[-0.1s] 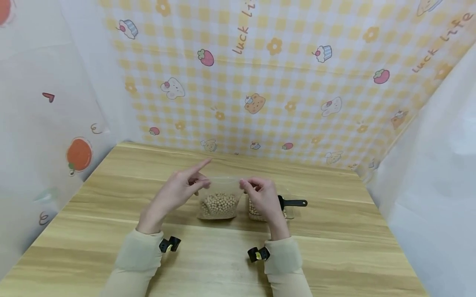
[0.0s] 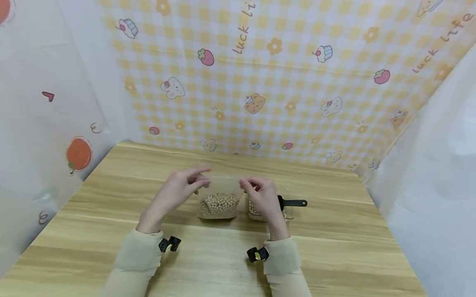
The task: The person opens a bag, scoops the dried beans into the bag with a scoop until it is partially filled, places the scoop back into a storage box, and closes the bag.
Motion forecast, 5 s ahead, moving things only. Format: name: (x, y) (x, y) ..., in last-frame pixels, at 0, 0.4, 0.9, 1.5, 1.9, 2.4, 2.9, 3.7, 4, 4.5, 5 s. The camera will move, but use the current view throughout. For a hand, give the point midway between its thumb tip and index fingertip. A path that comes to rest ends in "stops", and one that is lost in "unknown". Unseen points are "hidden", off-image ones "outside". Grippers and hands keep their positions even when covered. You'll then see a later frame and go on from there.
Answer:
left hand: (206, 177) (203, 179) (203, 180) (218, 188) (223, 191) stops
right hand: (237, 185) (241, 183) (238, 182) (236, 188) (226, 192) stops

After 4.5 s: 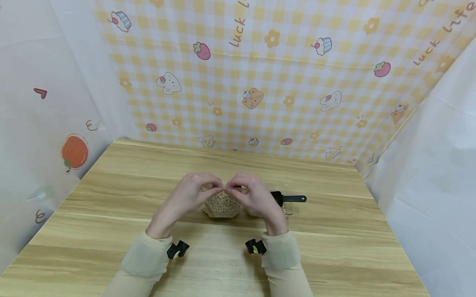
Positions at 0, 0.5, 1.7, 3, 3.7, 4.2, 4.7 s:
clear zip bag of dried beans: (222, 202) (222, 202) (222, 202) (222, 201) (223, 199) (223, 195) (222, 187)
left hand: (220, 192) (220, 189) (214, 192) (205, 190) (204, 186) (204, 177) (203, 163)
right hand: (221, 193) (221, 190) (229, 193) (239, 192) (243, 190) (242, 179) (239, 165)

